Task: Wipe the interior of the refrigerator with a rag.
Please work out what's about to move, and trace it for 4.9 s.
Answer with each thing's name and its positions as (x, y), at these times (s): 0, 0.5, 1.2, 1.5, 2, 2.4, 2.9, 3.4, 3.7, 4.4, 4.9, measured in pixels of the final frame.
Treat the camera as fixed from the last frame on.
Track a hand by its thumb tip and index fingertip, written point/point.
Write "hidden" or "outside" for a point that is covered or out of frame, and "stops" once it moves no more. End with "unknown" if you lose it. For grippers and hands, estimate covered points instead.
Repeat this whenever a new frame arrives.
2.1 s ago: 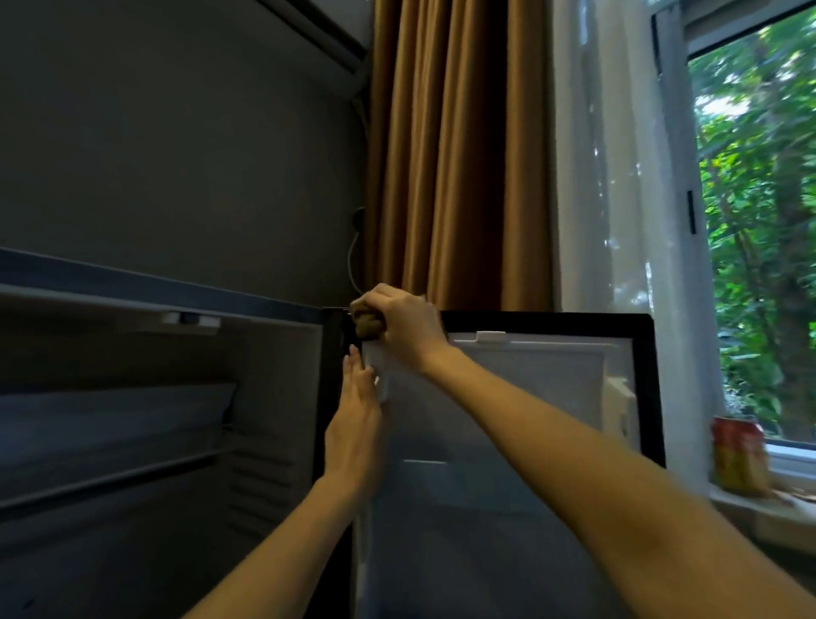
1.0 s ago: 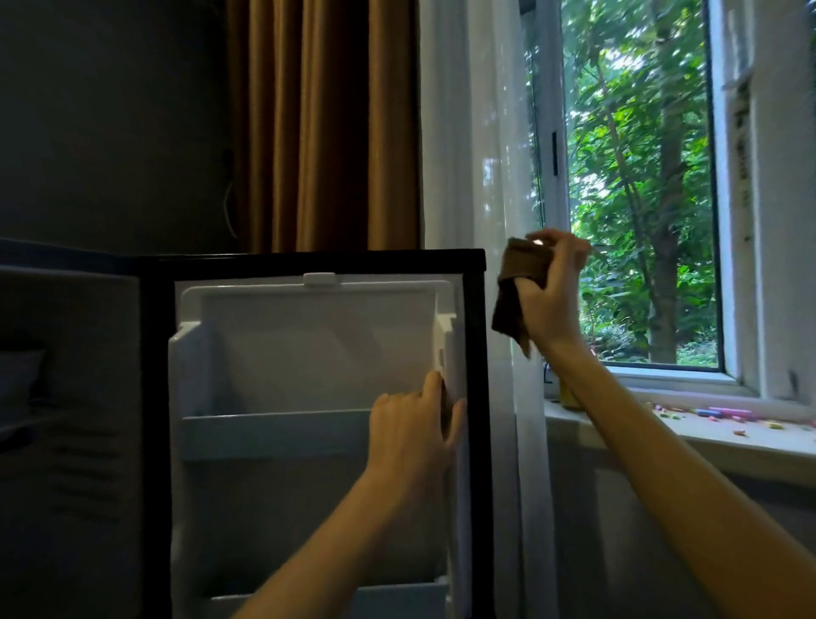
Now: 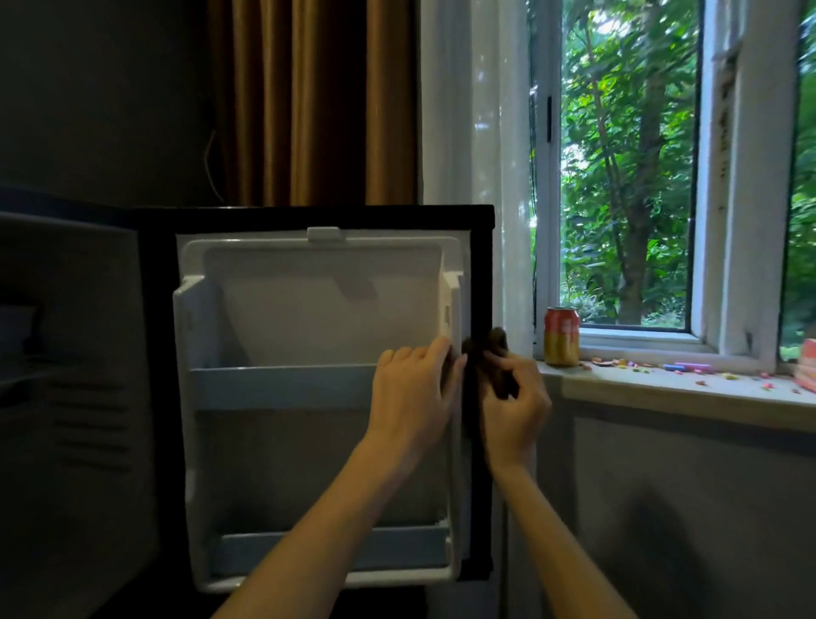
brown rag: (488, 361) (495, 503) (490, 277) (499, 479) (500, 479) (494, 220) (495, 222) (501, 530) (519, 585) (469, 377) (472, 416)
left hand: (460, 353)/(445, 365) (455, 358)/(440, 373) (458, 362)/(437, 378) (457, 362)/(441, 375) (450, 362)/(430, 383) (451, 364)/(432, 384) (448, 366)/(428, 384) (442, 358)/(441, 375) (443, 355)/(441, 364) (441, 358)/(445, 294) (437, 383)/(438, 364)
right hand: (480, 371)/(484, 361) (483, 500)/(475, 480) (484, 280)/(502, 257) (491, 477)/(493, 465) (489, 481)/(491, 461) (487, 216)/(499, 193) (487, 225)/(507, 200) (481, 525)/(493, 499) (501, 556)/(511, 530) (471, 382)/(468, 353) (466, 426)/(470, 393)

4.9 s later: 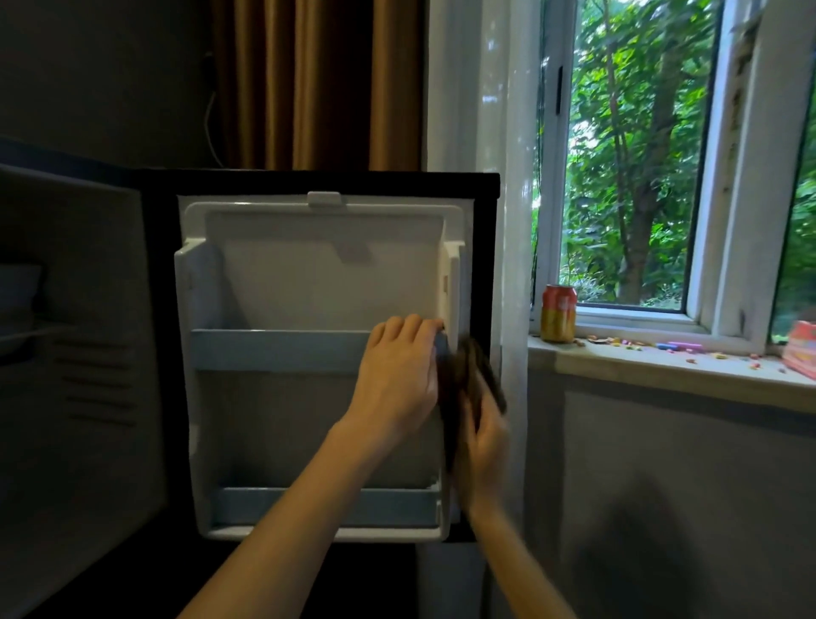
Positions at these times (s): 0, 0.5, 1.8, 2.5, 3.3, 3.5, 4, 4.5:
brown rag: (467, 383) (467, 338) (447, 222) (451, 258) (454, 447) (452, 517) (464, 296) (447, 264)
left hand: (434, 349)/(436, 333) (424, 349)/(428, 337) (426, 350)/(429, 357) (435, 336)/(442, 319) (428, 341)/(439, 312) (429, 339)/(436, 315) (430, 352)/(434, 327) (390, 337)/(368, 326)
right hand: (461, 392)/(466, 361) (467, 355)/(475, 322) (432, 259)/(415, 219) (448, 266)/(463, 248) (451, 449)/(464, 415) (437, 516)/(454, 483) (460, 320)/(468, 292) (439, 310)/(437, 283)

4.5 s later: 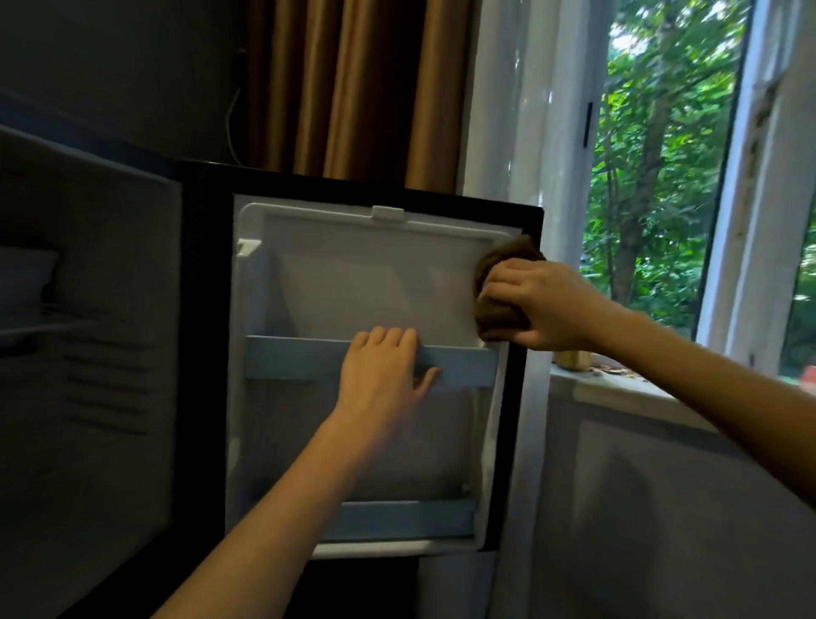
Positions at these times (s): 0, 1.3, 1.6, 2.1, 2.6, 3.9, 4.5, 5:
brown rag: (501, 287) (480, 312) (519, 251) (427, 252) (391, 247) (375, 239) (488, 255) (299, 222)
left hand: (440, 357)/(415, 344) (432, 383)/(406, 371) (423, 363)/(398, 369) (356, 339)/(337, 353) (347, 333)/(327, 357) (354, 320)/(339, 330) (347, 336)/(331, 358) (331, 364)/(328, 362)
right hand: (491, 333)/(486, 305) (463, 324)/(476, 328) (479, 271)/(497, 207) (391, 273)/(413, 215) (379, 288)/(359, 232) (356, 269)/(341, 211) (454, 251)/(508, 223) (264, 256)/(258, 179)

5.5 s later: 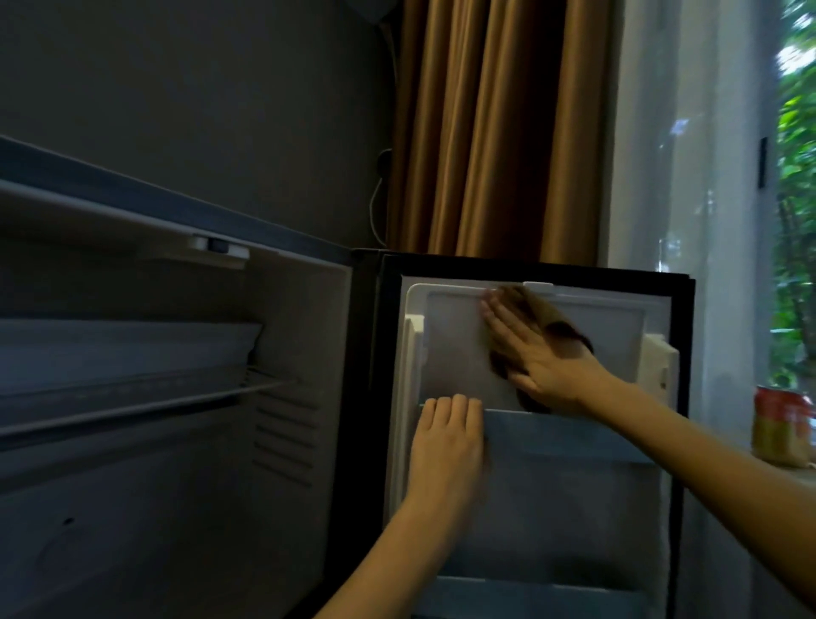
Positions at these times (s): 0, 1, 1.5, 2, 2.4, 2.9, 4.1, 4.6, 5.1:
brown rag: (532, 338) (464, 334) (482, 360) (468, 332) (481, 376) (461, 379) (605, 353) (619, 396) (701, 317)
left hand: (482, 473)/(472, 421) (490, 466)/(468, 426) (487, 456)/(467, 428) (467, 466)/(467, 413) (468, 457)/(465, 412) (455, 461)/(457, 405) (456, 462)/(456, 415) (452, 463)/(456, 417) (542, 483)/(520, 424)
right hand: (498, 362)/(482, 299) (480, 350)/(455, 336) (502, 378)/(472, 368) (495, 343)/(462, 337) (504, 404)/(483, 415) (492, 423)/(471, 420) (646, 351)/(605, 367) (635, 410)/(615, 419) (783, 266)/(718, 255)

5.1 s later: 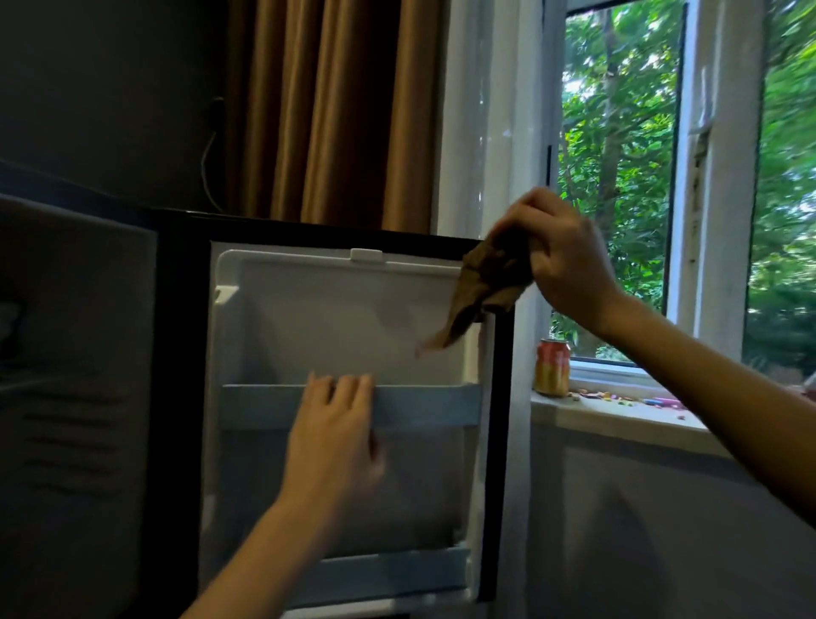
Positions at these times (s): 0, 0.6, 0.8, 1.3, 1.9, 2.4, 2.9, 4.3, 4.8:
brown rag: (485, 283) (508, 374) (504, 456) (487, 562) (514, 380) (440, 312) (465, 363) (127, 391) (244, 228)
mini fridge door with blue shelves: (349, 420) (351, 422) (350, 421) (340, 415) (371, 418) (353, 415) (352, 415) (363, 407) (348, 395)
left hand: (367, 441)/(350, 390) (423, 442)/(423, 389) (421, 437)/(420, 386) (432, 572)/(431, 537) (489, 407)/(501, 424) (439, 318)/(432, 281) (462, 373)/(470, 366) (123, 394)/(117, 371) (239, 254)/(255, 221)
right hand: (533, 242)/(496, 232) (506, 360)/(499, 347) (497, 448)/(489, 435) (485, 531)/(482, 513) (520, 361)/(527, 347) (487, 367)/(496, 331) (489, 384)/(489, 339) (260, 354)/(270, 378) (290, 337)/(285, 365)

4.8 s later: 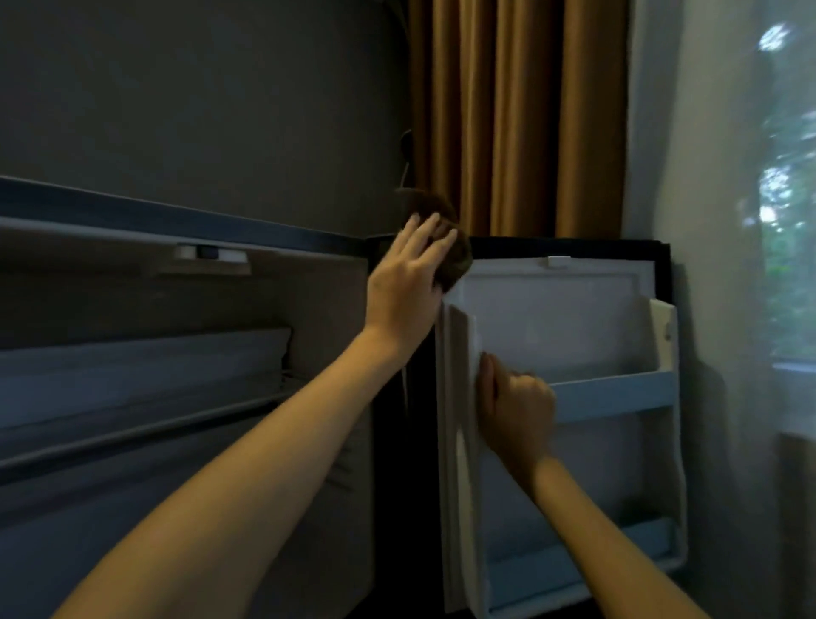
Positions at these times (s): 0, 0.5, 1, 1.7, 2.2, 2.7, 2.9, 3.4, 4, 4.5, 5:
brown rag: (437, 240) (431, 350) (422, 385) (423, 314) (423, 290) (423, 450) (418, 361) (431, 601) (417, 475) (453, 609) (450, 327)
mini fridge door with blue shelves: (565, 420) (565, 420) (564, 421) (566, 421) (571, 424) (578, 423) (580, 425) (583, 422) (593, 422) (592, 420) (583, 424)
left hand: (434, 267)/(447, 231) (425, 377)/(434, 328) (433, 410)/(442, 366) (431, 339)/(415, 282) (431, 316)/(430, 269) (424, 465)/(435, 420) (423, 387)/(404, 328) (469, 614)/(463, 555) (410, 526)/(395, 446) outside/(452, 575) (451, 343)/(441, 299)
right hand: (491, 352)/(488, 381) (487, 359)/(485, 378) (488, 360)/(485, 384) (487, 362)/(487, 394) (485, 361)/(484, 391) (481, 362)/(484, 393) (481, 362)/(484, 392) (477, 362)/(481, 389) (472, 365)/(479, 391) (475, 363)/(479, 391) (479, 368)/(479, 394)

